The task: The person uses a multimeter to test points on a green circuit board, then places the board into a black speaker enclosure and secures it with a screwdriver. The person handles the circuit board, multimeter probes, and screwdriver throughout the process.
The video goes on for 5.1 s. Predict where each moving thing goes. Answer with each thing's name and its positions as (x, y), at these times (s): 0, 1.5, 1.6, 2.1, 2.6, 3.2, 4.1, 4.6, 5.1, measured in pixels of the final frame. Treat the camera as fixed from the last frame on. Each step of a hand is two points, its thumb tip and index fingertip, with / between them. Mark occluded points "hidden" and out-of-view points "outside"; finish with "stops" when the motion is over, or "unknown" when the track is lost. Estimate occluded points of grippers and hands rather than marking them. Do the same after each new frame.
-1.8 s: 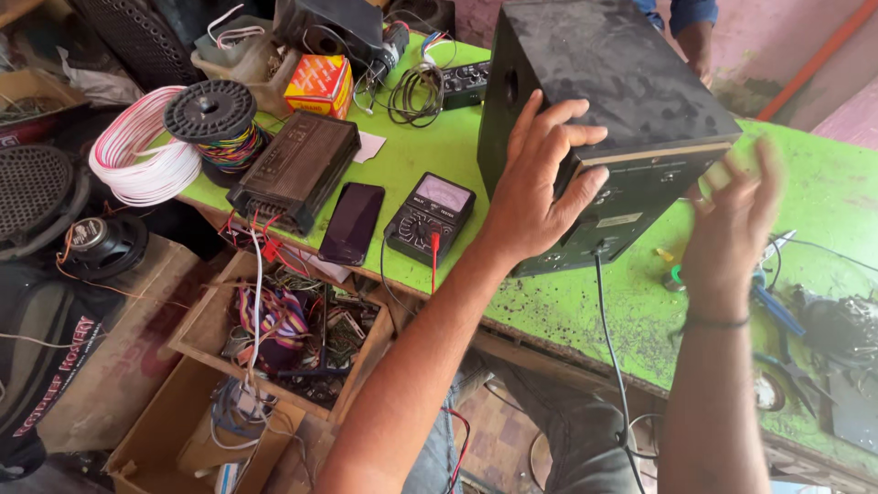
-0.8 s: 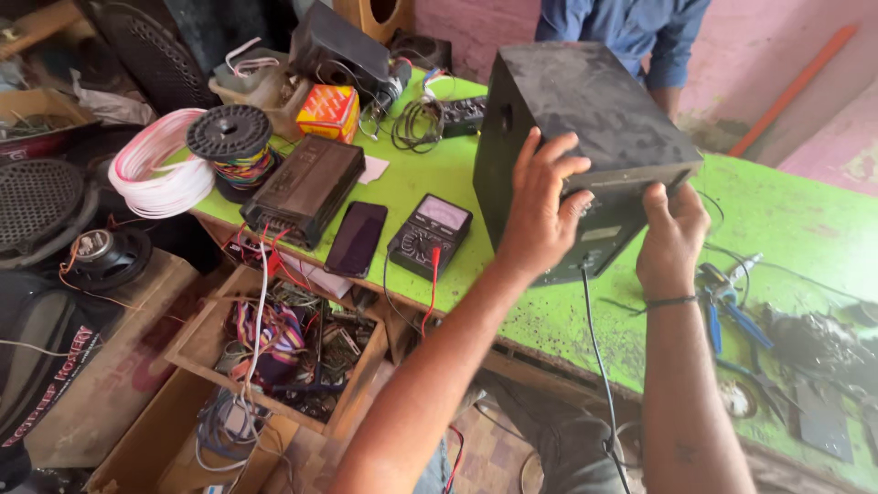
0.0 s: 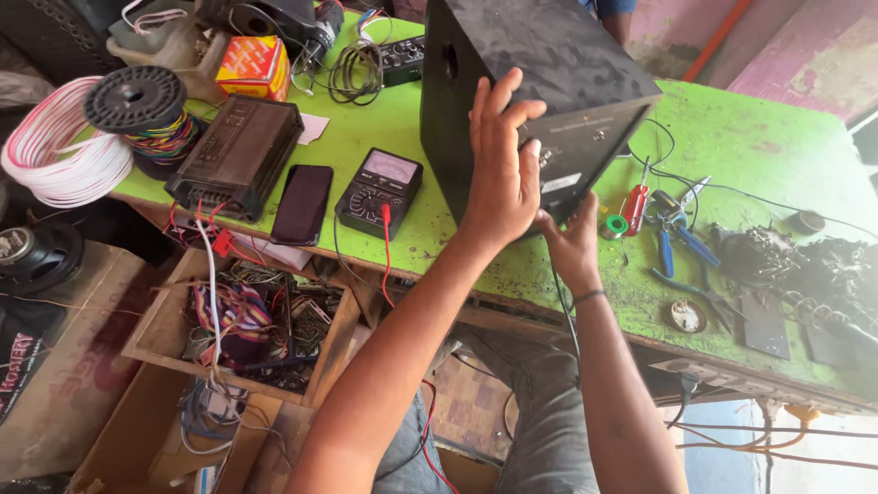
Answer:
left hand: (535, 141)/(535, 104) (547, 168)/(535, 126) (547, 168)/(537, 127) (531, 167)/(535, 127) (524, 167)/(537, 125) (521, 164)/(533, 127) stops
right hand: (514, 187)/(566, 149) (689, 238)/(690, 240) (694, 238)/(698, 240) (660, 197)/(659, 186) (636, 187)/(640, 175) (622, 212)/(628, 200) (590, 242)/(595, 233) (615, 253)/(621, 246) (700, 383)/(713, 376)

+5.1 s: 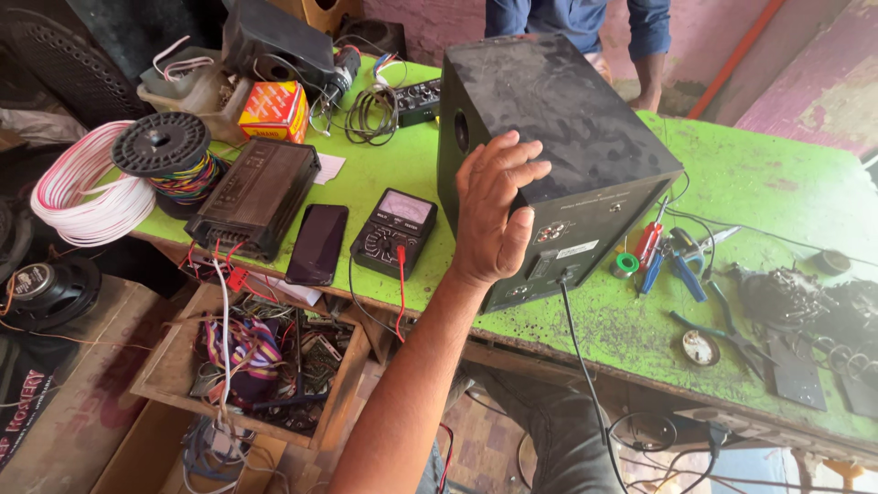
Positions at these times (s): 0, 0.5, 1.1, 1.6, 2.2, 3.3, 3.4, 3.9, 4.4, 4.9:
small metal screw: hidden hidden (613, 249) (614, 251) (666, 196) hidden hidden hidden hidden hidden
right hand: (735, 442)/(749, 435) (745, 367)/(750, 347) (617, 251)/(619, 244) (613, 253)/(619, 248) (666, 205)/(674, 197) (676, 195)/(672, 213) (681, 187)/(670, 210) (670, 214)/(675, 218) (677, 202)/(678, 217) (776, 195)/(749, 208)

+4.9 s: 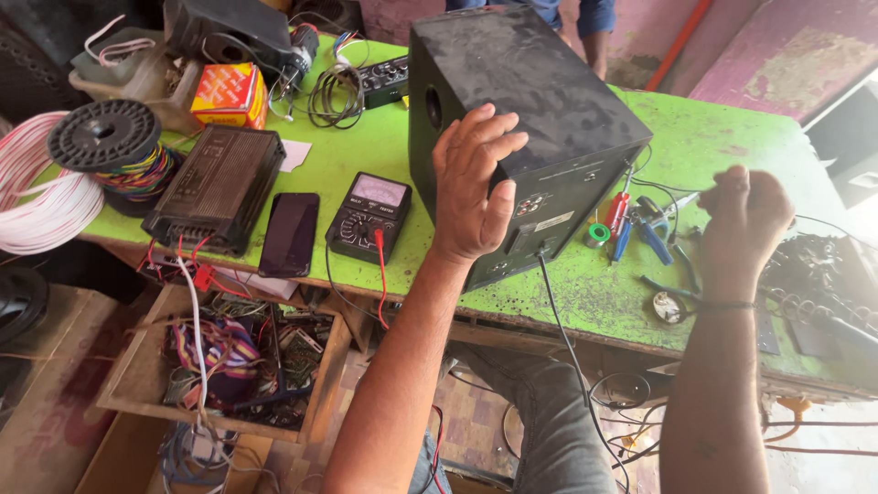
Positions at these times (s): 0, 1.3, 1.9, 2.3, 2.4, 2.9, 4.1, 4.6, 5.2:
red-handled screwdriver: (620, 203) (616, 216) (711, 244) (677, 257) (678, 254) (675, 256) (677, 257) (692, 249) (700, 247)
left hand: (515, 180)/(522, 139) (512, 178)/(518, 137) (516, 183)/(520, 141) (533, 184)/(520, 143) stops
right hand: (729, 160)/(705, 174) (598, 194)/(616, 226) (717, 286)/(738, 269) (678, 299)/(705, 285) (680, 299)/(707, 284) (676, 297)/(694, 283) (674, 299)/(700, 282) (712, 285)/(729, 270) (767, 305)/(760, 297)

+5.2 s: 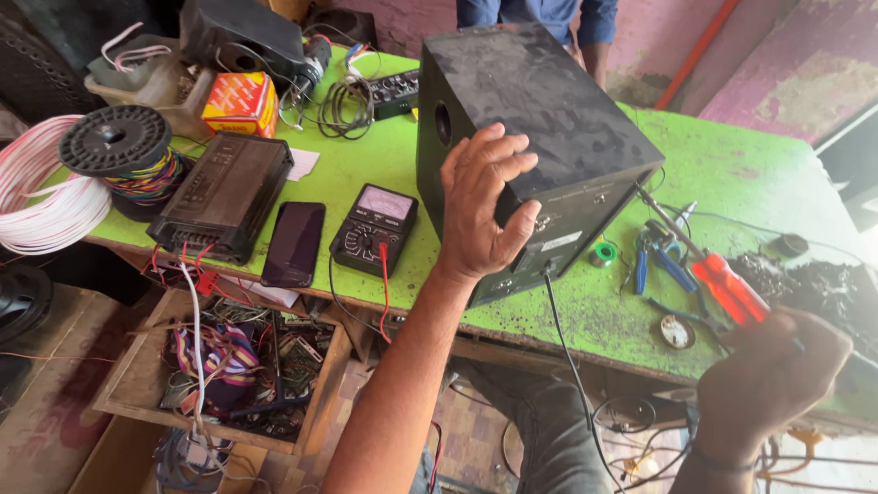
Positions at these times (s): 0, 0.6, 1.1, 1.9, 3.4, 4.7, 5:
right hand: (781, 333)/(774, 324) (781, 319)/(796, 298) (785, 327)/(783, 313) (772, 305)/(779, 312) (730, 293)/(727, 296) (710, 292)/(720, 280) (708, 288)/(718, 275)

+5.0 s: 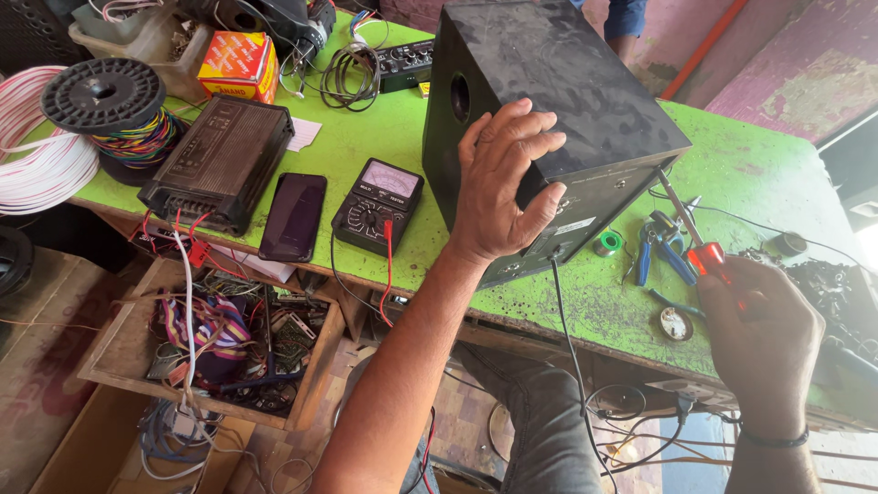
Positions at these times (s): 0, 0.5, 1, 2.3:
red-handled screwdriver: (705, 257) (720, 252) (684, 282) (625, 304)
right hand: (712, 281)/(723, 269) (718, 280)/(746, 271) (678, 303)/(671, 302) (685, 218)/(681, 222)

